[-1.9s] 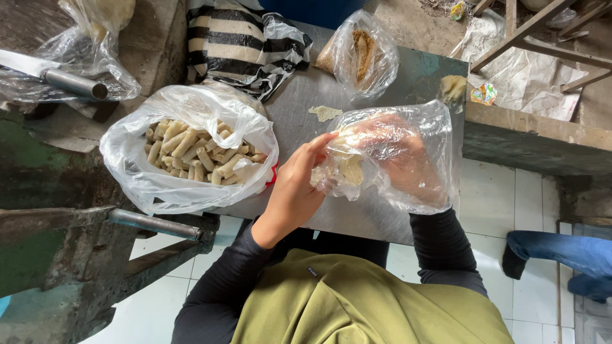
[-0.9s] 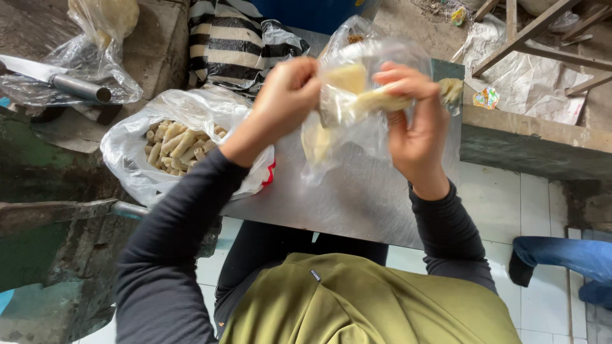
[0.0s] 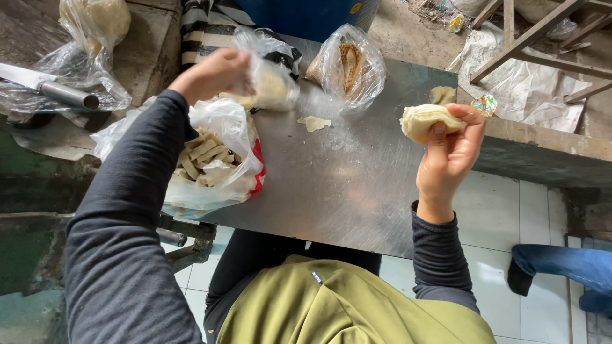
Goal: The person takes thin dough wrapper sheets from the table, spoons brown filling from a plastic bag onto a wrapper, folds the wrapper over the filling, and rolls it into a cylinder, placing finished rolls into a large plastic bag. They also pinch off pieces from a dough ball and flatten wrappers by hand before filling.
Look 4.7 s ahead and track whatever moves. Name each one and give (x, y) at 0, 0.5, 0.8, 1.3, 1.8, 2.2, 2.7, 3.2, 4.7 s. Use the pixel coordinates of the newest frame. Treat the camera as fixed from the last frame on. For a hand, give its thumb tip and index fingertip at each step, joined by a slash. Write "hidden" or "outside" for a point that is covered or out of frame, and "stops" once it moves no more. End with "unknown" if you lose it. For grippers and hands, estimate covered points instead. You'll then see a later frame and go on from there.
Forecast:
clear plastic bag of dough wrappers: (260, 78) (253, 93) stops
stack of dough wrappers: (428, 122) (439, 114) (398, 141) (344, 176) (301, 204) (419, 155) (424, 149) (349, 122) (354, 116)
right hand: (437, 122)/(453, 112) (448, 109)/(469, 95) (339, 174)/(336, 148) (360, 140)/(363, 133) (313, 193)/(314, 186) (424, 166)/(428, 162) (436, 152)/(444, 144) (407, 125)/(411, 124) (365, 128)/(364, 123)

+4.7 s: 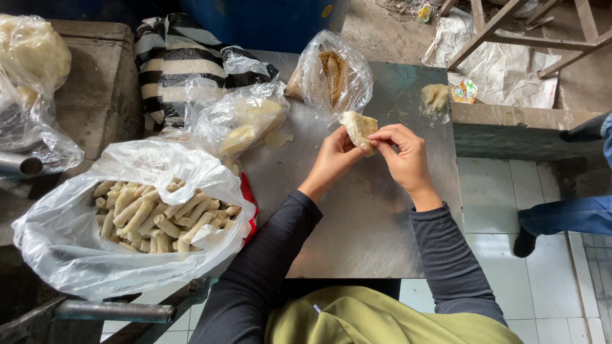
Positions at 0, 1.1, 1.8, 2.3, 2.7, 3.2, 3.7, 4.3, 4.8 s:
thin dough wrapper sheet: hidden (400, 116) (390, 124) (389, 125) (398, 126) (398, 126) hidden hidden hidden
left hand: (367, 148)/(367, 127) (354, 134)/(345, 128) (355, 134)/(345, 127) (351, 131)/(347, 127) (341, 128)/(355, 130) (366, 147)/(349, 132) (353, 135)/(345, 133) (353, 132)/(347, 131) (343, 130)/(358, 128)
right hand: (374, 141)/(372, 137) (412, 117)/(412, 110) (392, 131)/(392, 132) (384, 137)/(388, 130) (364, 149)/(368, 140) (367, 148)/(370, 141) (403, 134)/(398, 127) (397, 136)/(392, 129) (363, 152)/(370, 140)

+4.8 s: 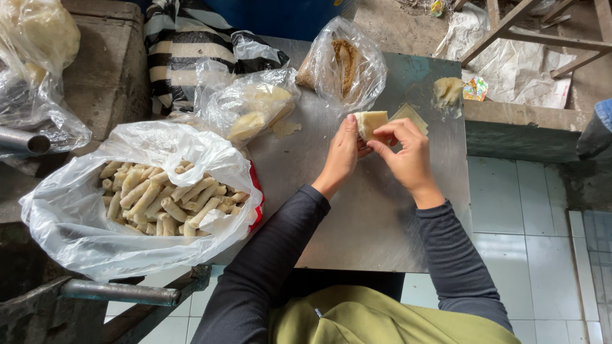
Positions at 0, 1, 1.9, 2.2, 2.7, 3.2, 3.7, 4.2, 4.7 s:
thin dough wrapper sheet: hidden hidden hidden (383, 134) (404, 123) (401, 122) (402, 122) (408, 121) (408, 121)
left hand: (351, 119)/(366, 119) (373, 134)/(368, 119) (377, 134)/(367, 129) (376, 132)/(364, 123) (363, 123)/(354, 118) (360, 121)/(349, 115) (358, 122)/(355, 118) (367, 130)/(367, 129) (367, 129)/(366, 129)
right hand: (370, 142)/(378, 130) (380, 139)/(382, 133) (386, 134)/(383, 131) (390, 129)/(387, 128) (419, 121)/(419, 116) (403, 133)/(401, 130) (400, 135)/(399, 130) (382, 139)/(385, 132) (381, 144)/(384, 134)

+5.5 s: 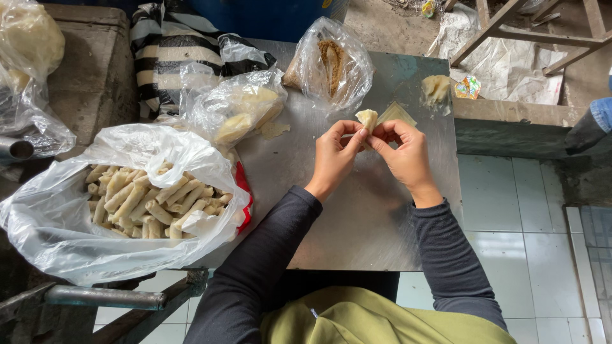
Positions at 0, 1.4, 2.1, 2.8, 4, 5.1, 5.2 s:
stack of dough wrappers: (366, 122) (367, 124) (364, 123) (352, 113) (365, 120) (351, 124) (351, 122)
thin dough wrapper sheet: hidden hidden (381, 123) (392, 123) stops
left hand: (364, 130)/(363, 129) (365, 134)/(363, 128) (361, 132)/(353, 124) (346, 123)/(341, 117) (356, 134)/(356, 121) (351, 127)/(342, 120) (350, 127)/(341, 120)
right hand: (370, 137)/(374, 134) (378, 133)/(378, 132) (384, 126)/(381, 125) (397, 131)/(395, 127) (374, 137)/(377, 126) (428, 115)/(424, 109) (421, 118)/(419, 114)

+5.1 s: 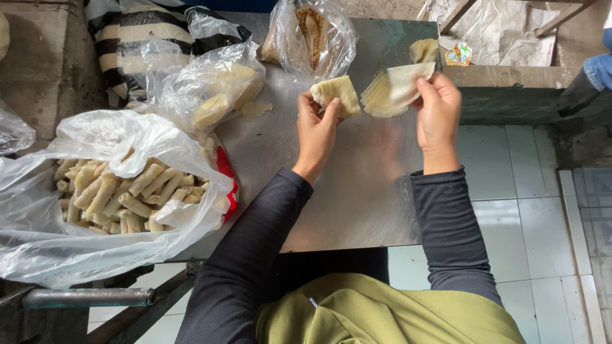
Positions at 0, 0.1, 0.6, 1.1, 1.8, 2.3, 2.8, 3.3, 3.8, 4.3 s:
stack of dough wrappers: (337, 97) (336, 95) (339, 94) (342, 96) (343, 98) (359, 101) (357, 100) (357, 95) (351, 94) (341, 86)
thin dough wrapper sheet: (409, 82) (414, 78) (381, 97) (382, 98) (383, 100) (383, 100) (383, 100) (383, 100) (383, 100) hidden
thin dough wrapper sheet: hidden hidden hidden hidden hidden hidden hidden hidden (416, 76) (381, 102)
left hand: (337, 100)/(327, 92) (336, 99)/(326, 93) (340, 99)/(329, 93) (342, 100)/(331, 93) (345, 102)/(334, 94) (351, 105)/(353, 103) (348, 106)/(348, 107) (351, 105)/(351, 104) (331, 96)/(336, 96) (322, 92)/(326, 89)
right hand: (417, 81)/(412, 74) (410, 85)/(407, 80) (386, 113)/(381, 107) (382, 115)/(381, 109) (380, 101)/(383, 94) (359, 118)/(368, 101) (364, 108)/(366, 102) (361, 112)/(367, 102) (437, 76)/(424, 70) (399, 113)/(394, 106)

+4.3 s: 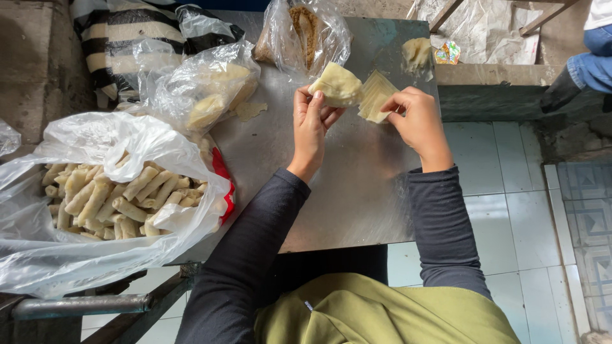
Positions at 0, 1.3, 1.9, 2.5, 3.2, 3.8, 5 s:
stack of dough wrappers: (337, 86) (352, 105) (348, 106) (351, 106) (347, 103) (326, 93) (363, 111)
thin dough wrapper sheet: hidden hidden hidden hidden hidden (418, 78) (383, 106)
left hand: (318, 92)/(322, 89) (359, 113)/(346, 100) (354, 107)/(342, 97) (355, 109)/(345, 99) (350, 111)/(339, 100) (313, 96)/(311, 93) (360, 117)/(354, 111)
right hand: (393, 112)/(388, 105) (366, 106)/(365, 103) (366, 107)/(360, 105) (363, 111)/(361, 110) (354, 111)/(356, 103) (414, 84)/(414, 82) (363, 125)/(375, 111)

